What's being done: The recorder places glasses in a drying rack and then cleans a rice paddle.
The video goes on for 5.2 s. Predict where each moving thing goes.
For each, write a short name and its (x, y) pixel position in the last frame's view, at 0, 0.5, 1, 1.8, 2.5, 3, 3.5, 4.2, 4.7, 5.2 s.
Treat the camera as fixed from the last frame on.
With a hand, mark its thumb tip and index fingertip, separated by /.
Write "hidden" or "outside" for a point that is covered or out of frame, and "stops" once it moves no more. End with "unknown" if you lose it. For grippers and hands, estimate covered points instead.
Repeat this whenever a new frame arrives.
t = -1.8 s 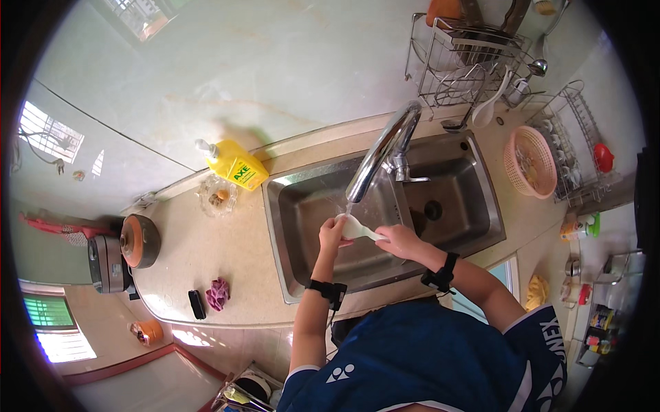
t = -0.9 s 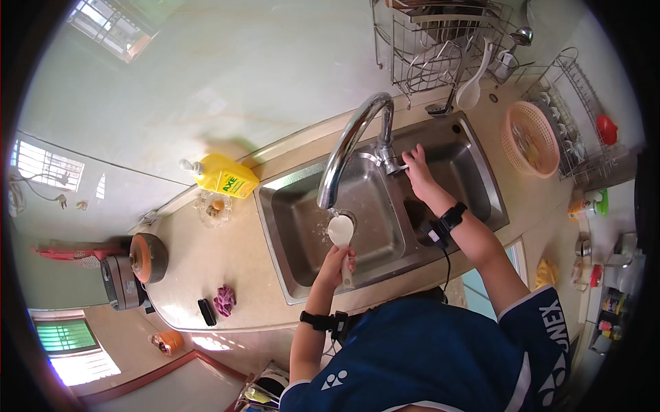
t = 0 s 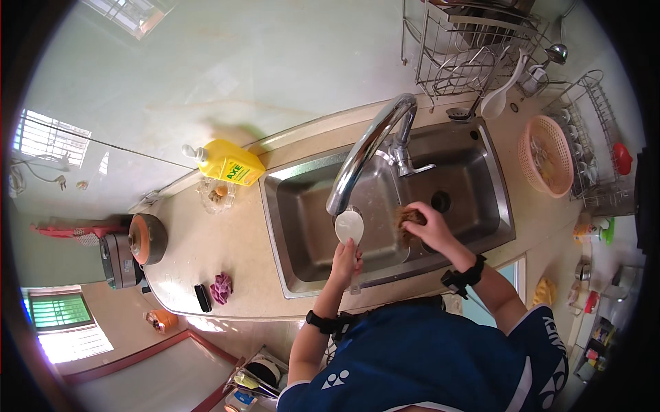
white rice paddle: (351, 236) (347, 232) (341, 226) (345, 227) (345, 227) (351, 225) (357, 201) (347, 215) (348, 229) (353, 224)
brown scrubbing pad: (407, 220) (356, 223) (353, 227) (358, 222) (359, 218) (381, 196) (355, 216) (352, 218) (404, 206) (371, 217)
left hand: (351, 238)/(355, 243) (353, 235)/(357, 243) (348, 229)/(351, 237) (351, 230)/(355, 239) (351, 231)/(353, 240) (347, 225)/(357, 234) (347, 223)/(363, 230) (363, 233)/(358, 227) (356, 234)/(354, 227) (359, 228)/(358, 225)
right hand: (405, 224)/(408, 211) (363, 223)/(358, 218) (357, 227)/(356, 225) (363, 222)/(361, 221) (365, 220)/(362, 218) (386, 192)/(388, 188) (362, 232)/(357, 226) (357, 226)/(348, 219) (416, 203)/(411, 193) (379, 218)/(375, 209)

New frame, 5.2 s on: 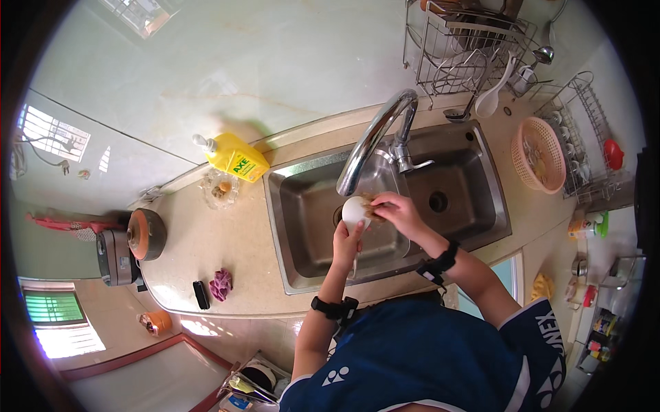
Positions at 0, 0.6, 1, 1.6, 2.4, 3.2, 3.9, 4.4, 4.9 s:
white rice paddle: (354, 219) (349, 222) (349, 218) (350, 225) (354, 218) (346, 220) (355, 218) (362, 226) (368, 230)
brown scrubbing pad: (372, 210) (361, 210) (363, 211) (399, 210) (357, 202) (423, 207) (433, 223) stops
left hand: (360, 222)/(359, 221) (355, 225)/(354, 226) (356, 223)/(354, 223) (346, 217)/(351, 213) (342, 212)/(361, 215) (352, 219)/(352, 216) (351, 216)/(357, 214) (352, 213)/(347, 207) (356, 209)/(359, 211)
right hand: (380, 211)/(376, 202) (351, 197)/(353, 198) (355, 208)/(358, 202) (402, 193)/(402, 193) (354, 199)/(357, 195) (424, 201)/(432, 197) (414, 179)/(418, 175) (375, 249)/(377, 253) (377, 252)/(382, 258)

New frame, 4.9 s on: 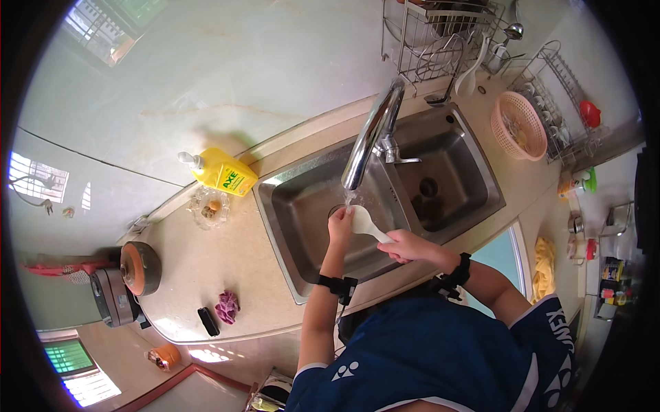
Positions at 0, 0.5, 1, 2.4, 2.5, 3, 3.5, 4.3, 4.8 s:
white rice paddle: (366, 226) (353, 225) (342, 231) (337, 229) (339, 234) (363, 227) (432, 198) (471, 80) (475, 74)
left hand: (350, 208)/(352, 209) (350, 219)/(347, 209) (336, 225)/(333, 211) (339, 229)/(336, 224) (340, 231)/(342, 227) (374, 229)/(373, 226) (353, 245)/(352, 235) (288, 293)/(282, 285) (282, 340)/(290, 346)
right hand: (381, 246)/(386, 251) (370, 238)/(367, 251) (335, 199)/(332, 201) (388, 186)/(400, 172) (394, 165)/(410, 154) (390, 207)/(386, 179) (430, 168)/(415, 172) (475, 53)/(476, 48) (482, 113)/(486, 102)

